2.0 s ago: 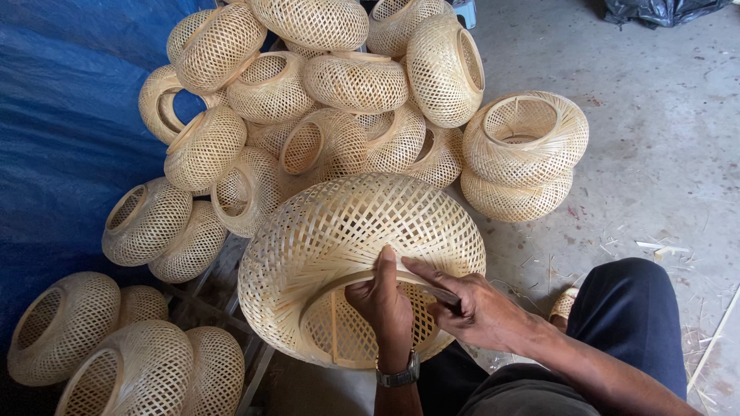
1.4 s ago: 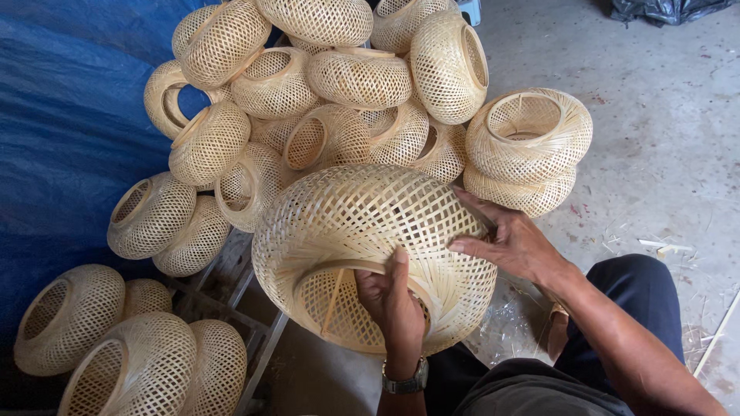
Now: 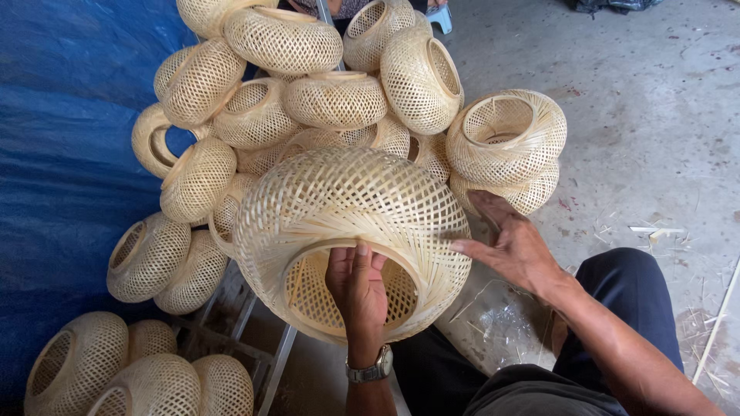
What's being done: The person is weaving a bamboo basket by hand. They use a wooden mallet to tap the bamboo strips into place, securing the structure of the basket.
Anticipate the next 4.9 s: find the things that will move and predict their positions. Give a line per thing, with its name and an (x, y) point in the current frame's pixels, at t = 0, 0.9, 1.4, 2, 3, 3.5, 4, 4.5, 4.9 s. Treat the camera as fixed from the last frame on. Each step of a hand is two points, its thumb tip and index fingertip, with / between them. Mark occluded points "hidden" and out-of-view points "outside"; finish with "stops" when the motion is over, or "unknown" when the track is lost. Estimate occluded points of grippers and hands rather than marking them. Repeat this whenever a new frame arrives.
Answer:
round woven bamboo basket: (353, 243) (354, 244) (351, 247) (352, 250) (352, 252) (357, 255) (366, 256) stops
knife with wooden handle: hidden (458, 214) (462, 265) (459, 275) (464, 277) (466, 274) hidden hidden hidden
left hand: (360, 245)/(357, 225) (370, 258)/(359, 233) (385, 255)/(381, 242) (385, 256)/(384, 241) (386, 259)/(386, 250) (395, 267)/(393, 254) (412, 274)/(412, 260) stops
right hand: (464, 251)/(492, 258) (422, 247)/(432, 172) (418, 274)/(407, 224) (419, 283)/(408, 234) (421, 291)/(403, 242) (424, 283)/(411, 265) (401, 220)/(410, 185) (421, 216)/(415, 190) (409, 231)/(416, 191)

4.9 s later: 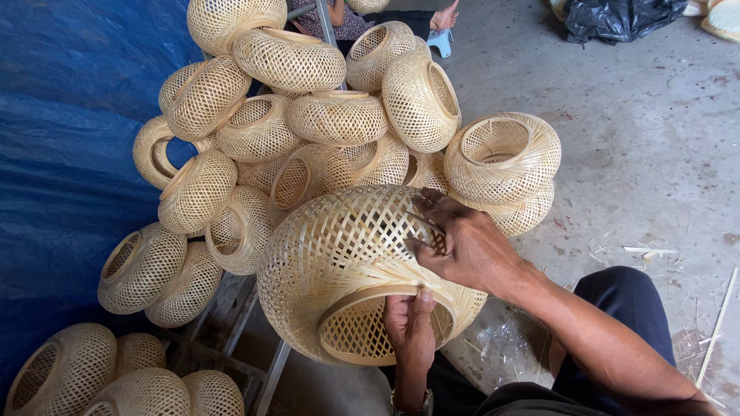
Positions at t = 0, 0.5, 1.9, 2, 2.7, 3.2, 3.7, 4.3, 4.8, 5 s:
round woven bamboo basket: (371, 274) (371, 275) (370, 258) (367, 252) (365, 261) (365, 265) (368, 266) (376, 253) (397, 247) (399, 243)
knife with wooden handle: hidden hidden (493, 272) (492, 277) (476, 304) (470, 255) hidden hidden (514, 229) (535, 254)
left hand: (422, 293)/(420, 279) (424, 297)/(420, 281) (346, 289)/(335, 264) (346, 289)/(332, 263) (348, 293)/(342, 262) (351, 304)/(342, 274) (363, 302)/(357, 273) (402, 281)/(396, 254) (373, 274)/(368, 250) (390, 259)/(375, 236)
right hand: (419, 248)/(425, 210) (427, 251)/(422, 208) (448, 274)/(439, 244) (444, 281)/(434, 249) (439, 297)/(425, 249) (437, 256)/(438, 225) (439, 260)/(439, 232) (447, 269)/(447, 192) (482, 265)/(485, 195) (485, 266)/(494, 201)

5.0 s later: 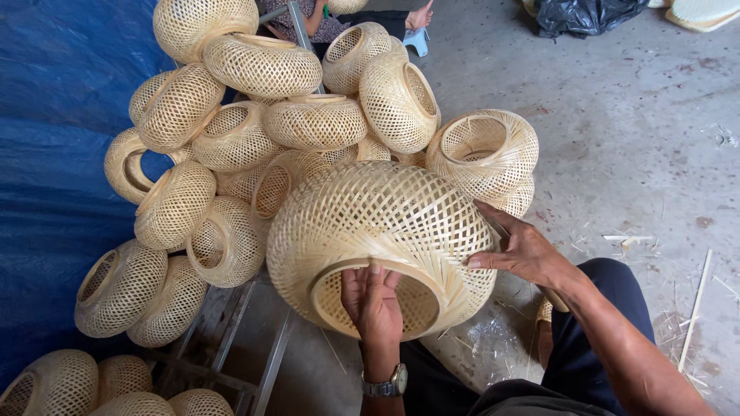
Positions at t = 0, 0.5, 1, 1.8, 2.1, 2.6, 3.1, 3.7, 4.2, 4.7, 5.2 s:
round woven bamboo basket: (382, 250) (368, 248) (358, 250) (359, 253) (363, 253) (362, 254) (363, 255) (358, 259) stops
knife with wooden handle: (516, 253) (467, 260) (461, 264) (462, 265) (467, 269) (465, 274) (463, 276) (451, 273) stops
left hand: (373, 267)/(357, 243) (373, 268)/(364, 256) (372, 265)/(374, 251) (372, 266)/(382, 251) (368, 269)/(378, 254) (364, 273)/(371, 250) (361, 274)/(375, 257) stops
right hand: (467, 267)/(473, 202) (428, 266)/(420, 236) (424, 267)/(417, 240) (423, 266)/(416, 241) (437, 273)/(415, 252) (437, 291)/(409, 255) (421, 290)/(404, 252) (410, 277)/(403, 251) (410, 276)/(402, 252) (409, 274)/(400, 247) (402, 272)/(393, 257)

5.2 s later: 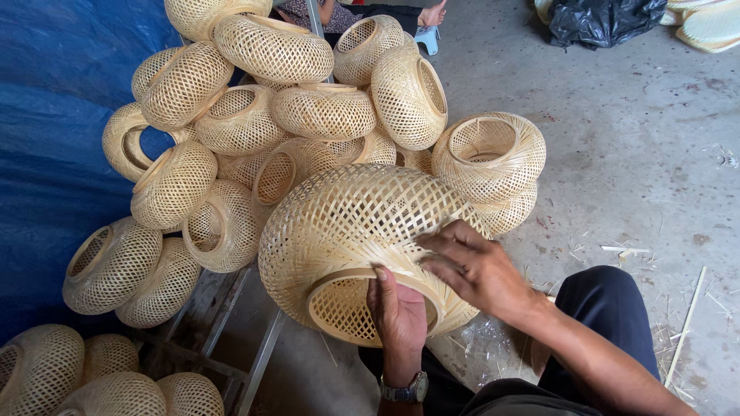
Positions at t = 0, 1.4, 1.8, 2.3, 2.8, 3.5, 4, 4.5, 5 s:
round woven bamboo basket: (375, 254) (372, 260) (371, 260) (369, 259) (376, 260) (380, 259) (386, 257) (398, 255) (429, 246)
knife with wooden handle: (476, 275) (479, 267) (479, 269) (464, 275) (465, 277) (472, 270) (479, 271) (495, 203) (566, 243)
left hand: (376, 271)/(388, 250) (400, 271)/(388, 258) (400, 275)/(385, 261) (403, 272)/(388, 263) (408, 272)/(397, 260) (414, 275)/(399, 260) (420, 281)/(409, 263) (360, 296)/(384, 278) (387, 229)/(388, 221)
right hand: (421, 268)/(412, 252) (436, 264)/(431, 242) (437, 267)/(430, 247) (428, 284)/(405, 257) (431, 278)/(413, 238) (428, 267)/(421, 248) (439, 270)/(429, 247) (459, 229)/(466, 186) (511, 221)/(513, 189)

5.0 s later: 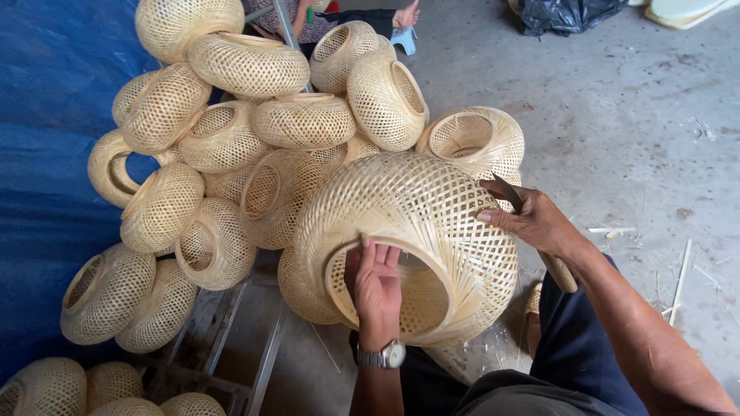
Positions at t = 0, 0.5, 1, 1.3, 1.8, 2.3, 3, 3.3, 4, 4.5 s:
round woven bamboo basket: (405, 248) (383, 227) (376, 234) (363, 269) (381, 277) (381, 279) (389, 291) (385, 283) (378, 280) (372, 286)
knife with wooden handle: (535, 232) (547, 253) (519, 242) (471, 258) (458, 262) (462, 273) (470, 291) (489, 293) (482, 281) (479, 277)
left hand: (362, 236)/(363, 228) (388, 211)/(379, 203) (384, 218)/(376, 211) (378, 237)/(375, 237) (391, 259)/(390, 245) (403, 261)/(396, 251) (369, 301)/(361, 271) (371, 260)/(355, 239) (357, 276)/(350, 253) (364, 276)/(362, 257)
right hand: (480, 216)/(482, 184) (486, 248)/(485, 204) (462, 257)/(482, 192) (431, 256)/(438, 236) (429, 264)/(434, 250) (432, 279)/(426, 251) (442, 301)/(435, 270) (452, 293)/(442, 268) (429, 279)/(433, 248) (422, 280)/(424, 252)

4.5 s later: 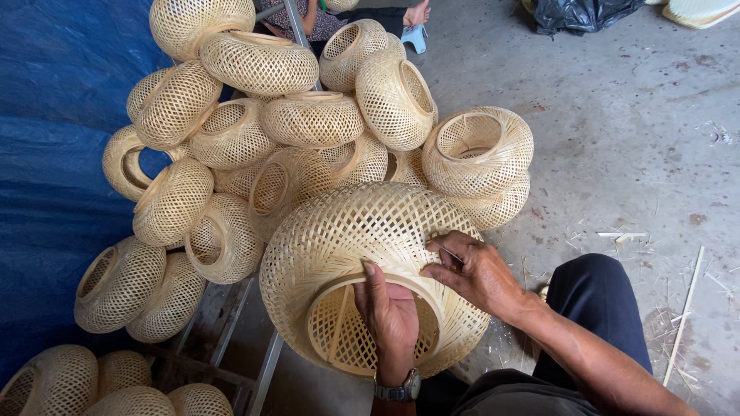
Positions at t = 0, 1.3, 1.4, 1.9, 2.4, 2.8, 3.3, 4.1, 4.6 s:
round woven bamboo basket: (376, 280) (378, 243) (379, 248) (382, 263) (385, 258) (361, 256) (370, 283) (424, 232) (392, 232)
knife with wooden handle: (481, 275) (538, 267) (529, 266) (509, 274) (513, 276) (534, 267) (506, 262) (519, 351) (533, 236)
left hand: (368, 269)/(366, 252) (419, 253)/(421, 233) (423, 257)/(426, 241) (453, 278)/(446, 263) (358, 249)/(364, 227) (347, 260)/(351, 243) (347, 263)/(348, 246) (409, 291)/(424, 263) (315, 299)/(324, 274)
right hand: (425, 276)/(428, 248) (505, 264)/(509, 234) (486, 270)/(498, 218) (476, 278)/(478, 217) (482, 277)/(487, 222) (507, 237)/(505, 219) (463, 258)/(468, 232) (507, 274)/(490, 269) (524, 225)/(506, 184)

